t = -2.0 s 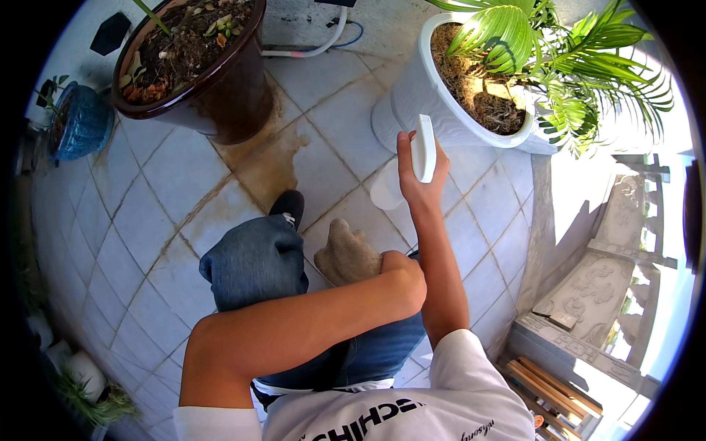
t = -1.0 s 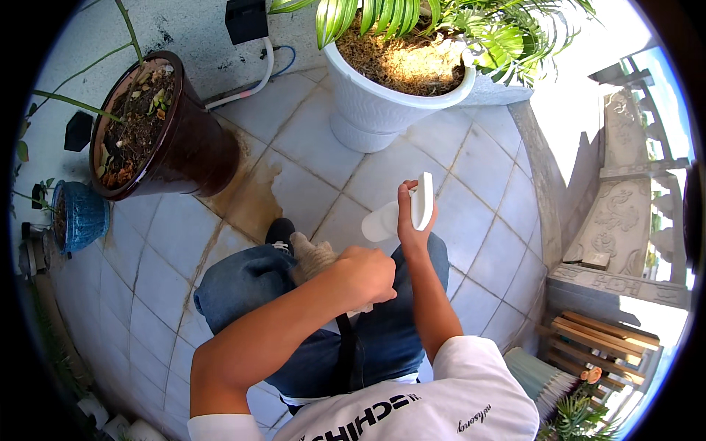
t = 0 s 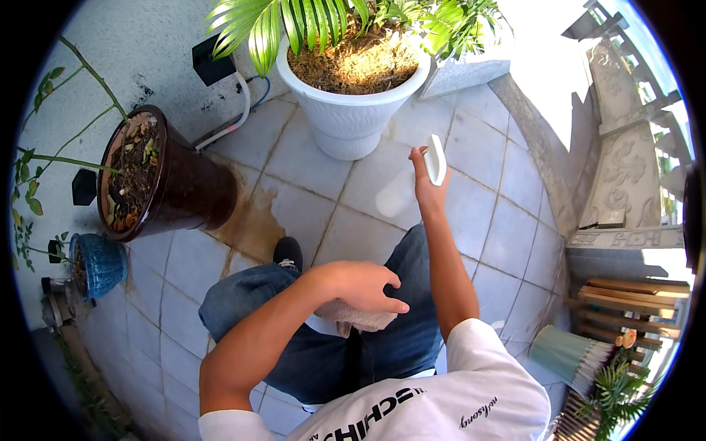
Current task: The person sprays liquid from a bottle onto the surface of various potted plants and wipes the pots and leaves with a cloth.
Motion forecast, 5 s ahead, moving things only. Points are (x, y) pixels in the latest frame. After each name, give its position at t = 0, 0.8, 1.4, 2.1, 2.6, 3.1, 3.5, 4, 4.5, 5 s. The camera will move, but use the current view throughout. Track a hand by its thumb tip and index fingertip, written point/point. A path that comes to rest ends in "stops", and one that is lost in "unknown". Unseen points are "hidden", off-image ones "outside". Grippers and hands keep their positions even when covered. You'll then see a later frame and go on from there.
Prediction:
white spray bottle: (414, 181) (389, 208) (356, 213) (324, 153) (387, 172) (371, 224) (374, 225) (416, 195) (463, 219) (455, 247)
beige cloth: (359, 316) (363, 315) (364, 318) (366, 324) (367, 322) (365, 322) (371, 321) (392, 313) (437, 214) (425, 208)
left hand: (407, 312)/(393, 285) (415, 307)/(400, 283) (407, 317)/(397, 295) (405, 330)/(398, 309) (410, 327)/(406, 304) (410, 327)/(404, 304) (414, 323)/(407, 299) (432, 305)/(421, 274) (417, 215)/(424, 197) (428, 210)/(416, 186)
right hand: (415, 150)/(415, 159) (377, 197)/(384, 201) (342, 197)/(351, 201) (310, 122)/(321, 128) (380, 146)/(387, 150) (356, 206)/(366, 207) (364, 204)/(371, 207) (413, 175)/(425, 174) (457, 209)/(466, 209) (445, 241)/(452, 239)

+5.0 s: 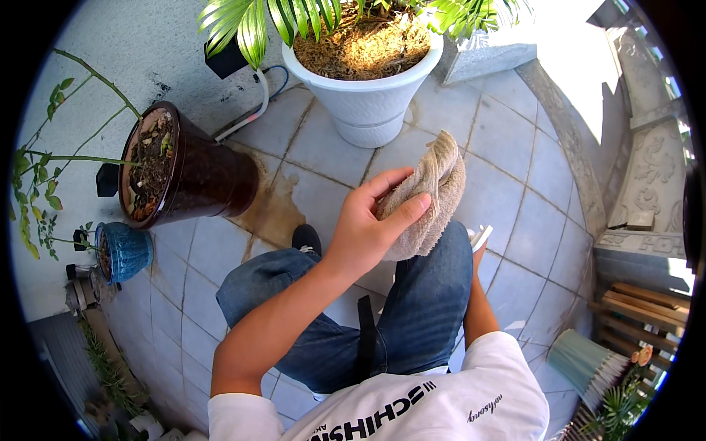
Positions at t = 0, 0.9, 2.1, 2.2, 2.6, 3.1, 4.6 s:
beige cloth: (428, 198) (390, 155) (440, 224) (446, 214) (443, 98) (457, 75) (411, 127)
left hand: (429, 201)/(421, 175) (337, 136)/(361, 121) (309, 67)/(286, 55) (301, 46)/(279, 40) (317, 39)/(304, 27) (317, 46)/(307, 35) (302, 38)/(294, 37)
right hand: (467, 233)/(475, 231) (426, 172)/(423, 156) (406, 207)/(423, 188) (410, 197)/(428, 176) (413, 98)/(427, 76) (434, 44)/(437, 37) (410, 92)/(414, 87)

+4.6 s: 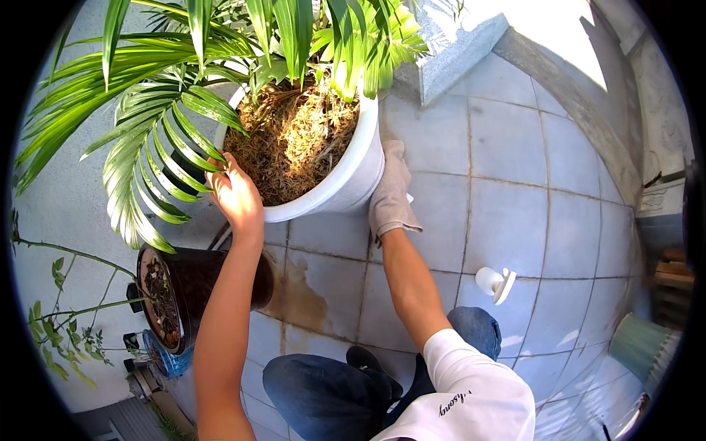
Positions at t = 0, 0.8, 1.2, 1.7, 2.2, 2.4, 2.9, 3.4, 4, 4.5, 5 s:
beige cloth: (393, 193) (357, 223) (359, 220) (344, 220) (369, 215) (332, 236) (329, 252) (349, 250) (318, 227) (277, 171) (312, 209)
left hand: (228, 156)/(223, 154) (252, 165)/(238, 149) (254, 160)/(239, 146) (254, 160)/(238, 142) (255, 163)/(241, 148) (241, 163)/(234, 148) (336, 315)/(340, 310) (326, 320)/(313, 300) (301, 215)/(299, 198) (246, 139)/(253, 129) (307, 175)/(310, 162)
right hand: (377, 152)/(382, 142) (346, 182)/(356, 173) (357, 174)/(367, 164) (362, 186)/(362, 172) (360, 143)/(356, 134) (303, 228)/(315, 218) (309, 271)/(331, 252) (333, 261)/(336, 240) (313, 247)/(302, 222) (308, 251)/(317, 230) (319, 251)/(328, 228)

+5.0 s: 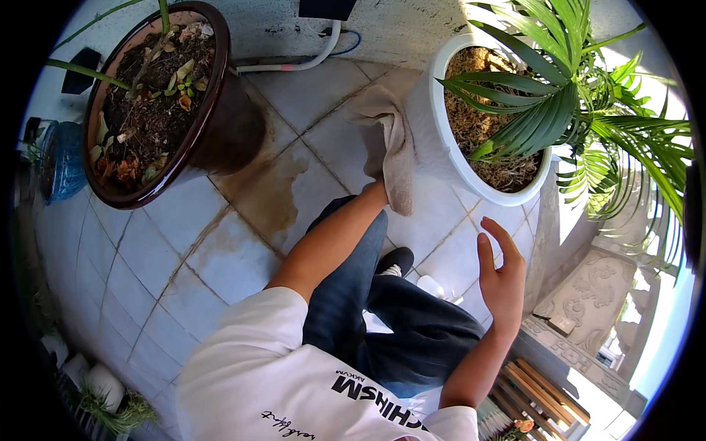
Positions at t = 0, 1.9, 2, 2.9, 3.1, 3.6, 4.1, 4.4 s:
beige cloth: (390, 143) (386, 126) (380, 121) (384, 168) (406, 176) (458, 212) (427, 181) (451, 190)
left hand: (425, 122)/(427, 112) (391, 125)/(407, 118) (391, 125)/(406, 118) (422, 188)/(417, 186) (444, 186)/(439, 181) (475, 200)/(476, 201) (445, 157)/(447, 159) (481, 168)/(486, 173)
right hand: (485, 237)/(488, 221) (479, 225)/(476, 213) (479, 223)/(476, 212) (500, 221)/(508, 202) (511, 222)/(518, 204) (571, 239)/(566, 221) (572, 282)/(567, 252) (578, 282)/(574, 254)

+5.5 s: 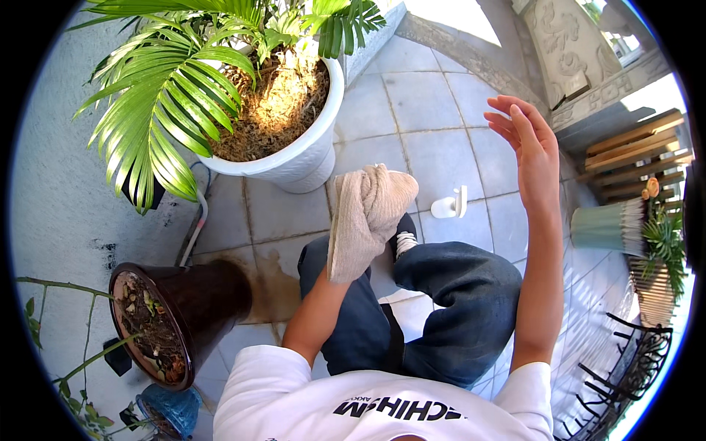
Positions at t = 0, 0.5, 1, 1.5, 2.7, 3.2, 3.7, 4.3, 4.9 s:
white spray bottle: (450, 205) (452, 205) (447, 197) (414, 195) (314, 264) (277, 340) (270, 370) (301, 346) (276, 345)
beige cloth: (367, 217) (373, 244) (366, 278) (352, 385) (341, 405) (335, 404) (332, 404) (336, 404) (341, 400)
left hand: (400, 220)/(376, 181) (387, 243)/(382, 234) (388, 275)/(379, 277) (377, 367)/(364, 367) (355, 385)/(347, 385) (332, 389)/(327, 389) (330, 388)/(324, 389) (336, 388)/(331, 389) (338, 388)/(334, 391)
right hand: (516, 102)/(495, 96) (452, 199)/(474, 197) (447, 199)/(445, 186) (413, 199)/(411, 184) (309, 267)/(293, 252) (249, 348)/(248, 342) (247, 382)/(245, 375) (287, 357)/(289, 350) (244, 347)/(245, 340)

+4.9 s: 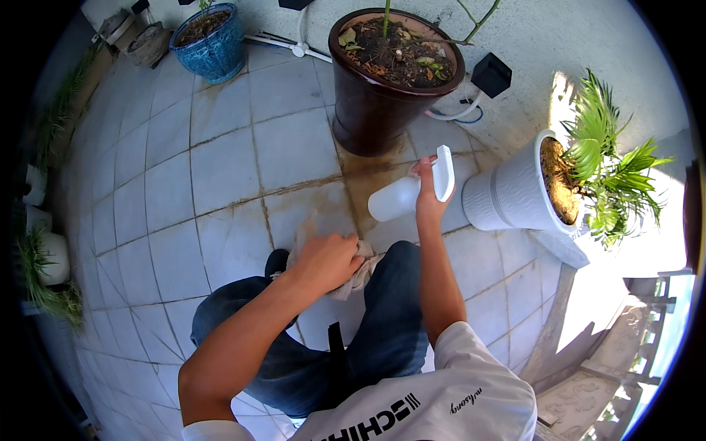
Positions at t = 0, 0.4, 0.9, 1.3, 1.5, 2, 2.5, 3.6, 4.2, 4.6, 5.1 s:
white spray bottle: (413, 191) (446, 166) (359, 140) (357, 183) (352, 203) (412, 206) (396, 221) (321, 104) (360, 132) (386, 139) (411, 243)
beige cloth: (333, 262) (341, 269) (340, 269) (331, 264) (328, 269) (324, 281) (295, 273) (334, 267) (295, 182) (307, 176) (317, 172)
left hand: (363, 258)/(347, 253) (363, 267)/(348, 259) (366, 274)/(352, 265) (370, 276)/(357, 267) (367, 278)/(354, 269) (368, 307)/(355, 296) (332, 316)/(329, 307) (353, 289)/(360, 282) (311, 203)/(303, 198) (320, 189)/(317, 184) (311, 175)/(322, 172)
right hand: (424, 159)/(425, 161) (463, 137)/(461, 139) (348, 112)/(358, 114) (340, 163)/(351, 163) (339, 183)/(350, 183) (413, 183)/(418, 185) (392, 200)/(397, 202) (312, 103)/(316, 98) (338, 139)/(341, 132) (369, 147)/(375, 139) (400, 235)/(413, 236)

